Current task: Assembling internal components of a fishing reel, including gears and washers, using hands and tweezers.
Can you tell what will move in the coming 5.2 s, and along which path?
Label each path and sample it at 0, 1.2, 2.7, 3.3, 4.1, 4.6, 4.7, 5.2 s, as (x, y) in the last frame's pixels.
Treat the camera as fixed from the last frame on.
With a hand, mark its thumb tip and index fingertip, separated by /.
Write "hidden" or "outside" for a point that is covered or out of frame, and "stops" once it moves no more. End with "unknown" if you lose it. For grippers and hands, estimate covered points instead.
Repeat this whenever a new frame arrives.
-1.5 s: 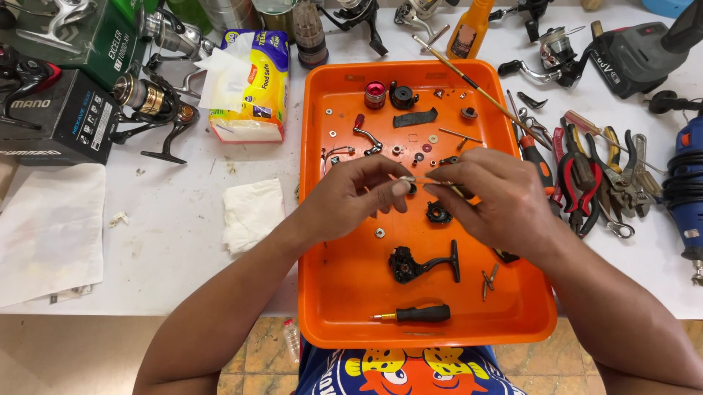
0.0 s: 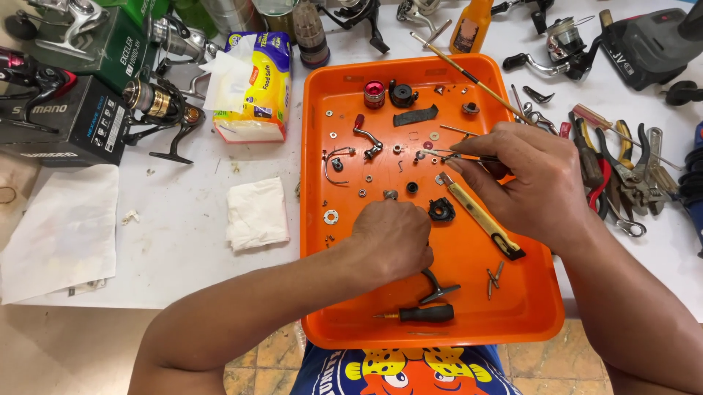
black fishing reel body: (426, 279) (388, 217) (390, 211) (391, 204) (393, 205) (382, 194) (380, 195) (384, 205)
tweezers with white wad at the tip: (467, 157) (434, 221) (422, 217) (415, 211) (418, 213) (439, 212) (445, 213) (460, 206)
left hand: (420, 246)/(404, 248) (402, 233)/(392, 193) (404, 222)/(393, 186) (403, 210)/(398, 184) (402, 208)/(400, 184) (393, 201)/(383, 171) (391, 203)/(379, 173) (395, 216)/(381, 182)
right hand: (453, 160)/(460, 152) (441, 226)/(447, 212) (429, 225)/(435, 213) (421, 219)/(426, 206) (426, 215)/(430, 206) (440, 219)/(442, 205) (445, 221)/(441, 208) (463, 211)/(455, 205)

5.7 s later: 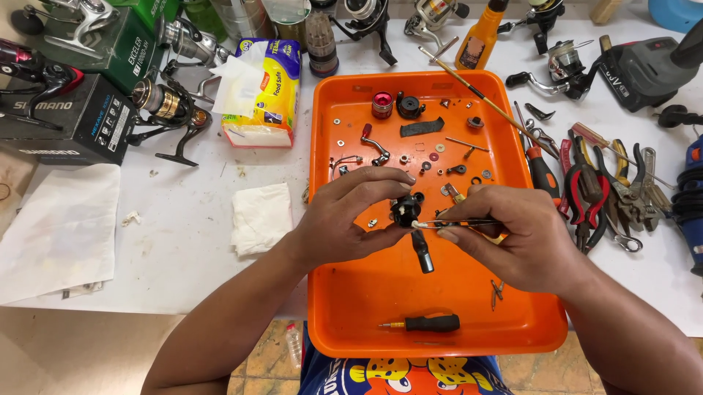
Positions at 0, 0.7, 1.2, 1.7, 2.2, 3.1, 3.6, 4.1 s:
tweezers with white wad at the tip: (449, 224) (447, 219) (450, 218) (450, 222) (445, 217) (462, 206) (446, 212) (442, 207)
left hand: (413, 223)/(405, 192) (416, 214)/(410, 194) (410, 211)/(403, 183) (406, 218)/(411, 185) (415, 216)/(409, 193) (412, 211)/(403, 183) (417, 211)/(407, 189) (412, 204)/(403, 187)
right hand: (443, 231)/(450, 222) (437, 229)/(440, 217) (447, 228)/(452, 216) (446, 230)/(454, 220) (434, 226)/(439, 217) (457, 214)/(463, 208) (438, 215)/(449, 211) (438, 209)/(450, 206)

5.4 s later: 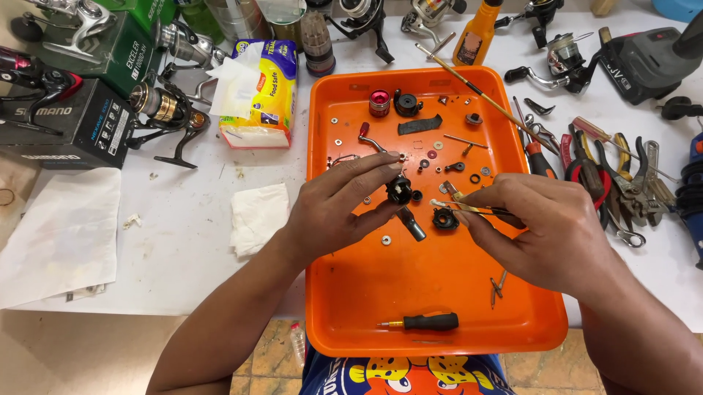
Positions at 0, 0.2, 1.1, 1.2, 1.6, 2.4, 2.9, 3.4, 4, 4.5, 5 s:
black fishing reel body: (400, 194) (398, 193) (390, 178) (390, 178) (404, 199) (407, 205) (406, 202) (407, 208) (413, 210) (399, 196) (401, 196)
tweezers with white wad at the tip: (466, 207) (467, 204) (464, 190) (464, 190) (468, 188) (457, 203) (443, 204) (445, 213) (441, 215) (437, 196) (441, 195)
left hand: (402, 202)/(397, 171) (402, 204)/(395, 165) (383, 168)/(381, 160) (384, 168)/(381, 161) (404, 210)/(408, 171) (411, 217)/(408, 187) (415, 209)/(400, 190) (412, 213)/(414, 182) (414, 209)/(420, 188) (406, 198)/(407, 170) (406, 196)/(407, 171)
right hand: (463, 214)/(471, 205) (462, 207)/(470, 201) (454, 195)/(463, 187) (455, 195)/(464, 188) (457, 196)/(467, 187) (452, 209)/(460, 201) (433, 210)/(443, 202) (431, 212)/(432, 206) (439, 213)/(443, 213) (444, 198)/(447, 202) (447, 195)/(453, 203)

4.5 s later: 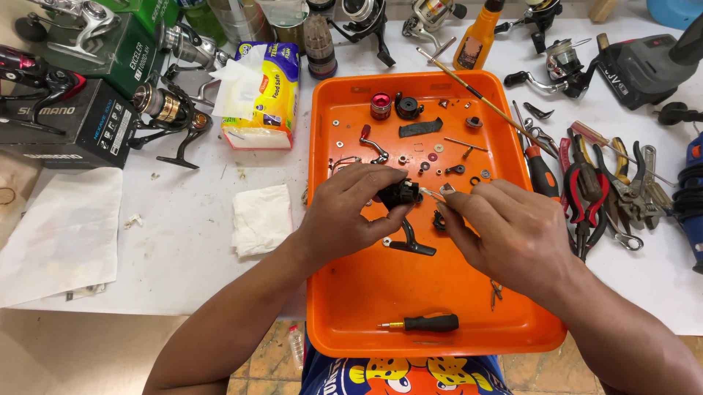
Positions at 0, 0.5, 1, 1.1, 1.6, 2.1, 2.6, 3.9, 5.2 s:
black fishing reel body: (400, 197) (402, 198) (412, 206) (411, 202) (412, 215) (415, 224) (414, 224) (411, 218) (416, 232)
tweezers with white wad at the tip: (438, 197) (442, 197) (431, 207) (443, 203) (464, 207) (454, 216) (452, 217) (465, 212) (459, 220)
left hand: (407, 200)/(408, 172) (407, 198)/(409, 173) (413, 201)/(422, 187) (413, 203)/(412, 183) (411, 220)/(417, 195) (415, 226)/(424, 202) (415, 226)/(421, 202) (410, 221)/(421, 197) (413, 225)/(420, 210)
right hand: (445, 199)/(448, 203) (448, 196)/(454, 205) (440, 212)/(446, 217) (450, 207)/(467, 218) (460, 212)/(469, 201) (447, 218)/(453, 213) (444, 218)/(450, 213) (464, 215)/(467, 208) (450, 228)/(454, 223)

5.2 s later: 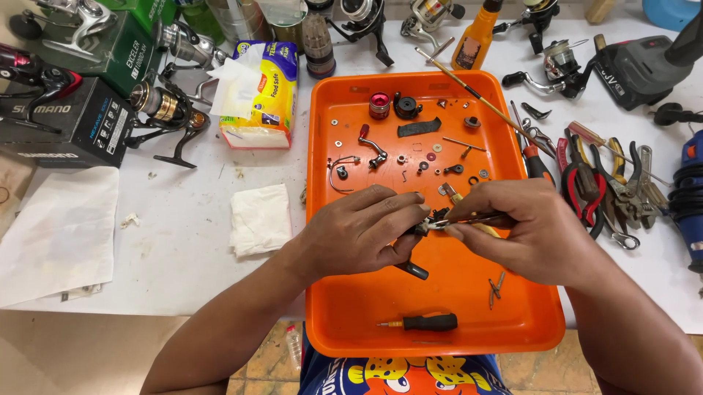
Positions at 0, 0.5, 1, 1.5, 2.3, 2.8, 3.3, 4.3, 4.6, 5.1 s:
black fishing reel body: (416, 233) (412, 251) (414, 250) (416, 250) (420, 230) (417, 230) (420, 233) (405, 204) (407, 210) (412, 216)
left hand: (413, 225)/(420, 210) (419, 228)/(426, 214) (420, 226)/(426, 215) (420, 233)/(424, 220) (426, 232)/(432, 225) (427, 233)/(431, 232) (436, 240)/(434, 237) (407, 217)/(407, 169) (412, 218)/(415, 192) (412, 220)/(417, 198)
right hand: (450, 228)/(453, 223) (448, 228)/(455, 224) (444, 230)/(444, 222) (451, 226)/(456, 222) (453, 235)/(451, 229) (460, 224)/(462, 221) (454, 229)/(458, 226) (453, 216)/(453, 207) (449, 219)/(445, 211) (446, 234)/(449, 224)

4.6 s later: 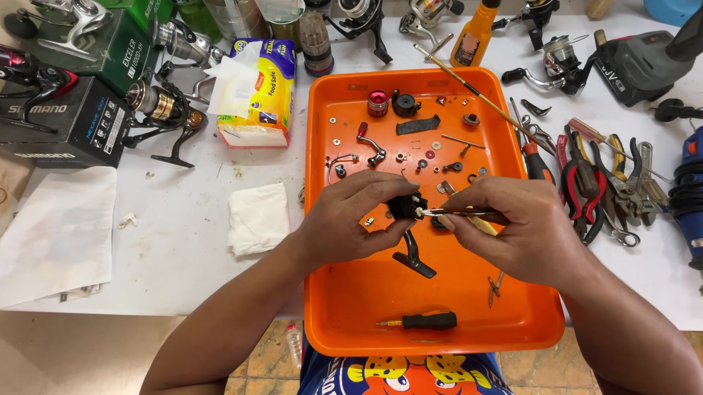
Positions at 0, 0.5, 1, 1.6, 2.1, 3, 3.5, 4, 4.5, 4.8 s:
black fishing reel body: (405, 208) (411, 214) (416, 228) (420, 223) (415, 223) (423, 226) (413, 219) (401, 214) (404, 218) (407, 222)
tweezers with white wad at the tip: (451, 212) (454, 224) (451, 227) (459, 230) (466, 217) (447, 220) (432, 215) (460, 215) (444, 225) (451, 217)
left hand: (411, 216)/(413, 190) (411, 218)/(416, 196) (412, 221)/(424, 206) (415, 219)/(423, 205) (413, 221)/(410, 210) (416, 225)/(421, 209) (413, 219)/(420, 201) (398, 226)/(398, 197) (395, 226)/(408, 201) (398, 227)/(412, 206)
right hand: (448, 217)/(444, 209) (445, 232)/(448, 222) (444, 231)/(444, 221) (453, 236)/(450, 227) (460, 221)/(463, 215) (443, 221)/(449, 216) (432, 218)/(447, 212) (458, 217)/(463, 211) (437, 227)/(445, 219) (442, 217)/(447, 213)

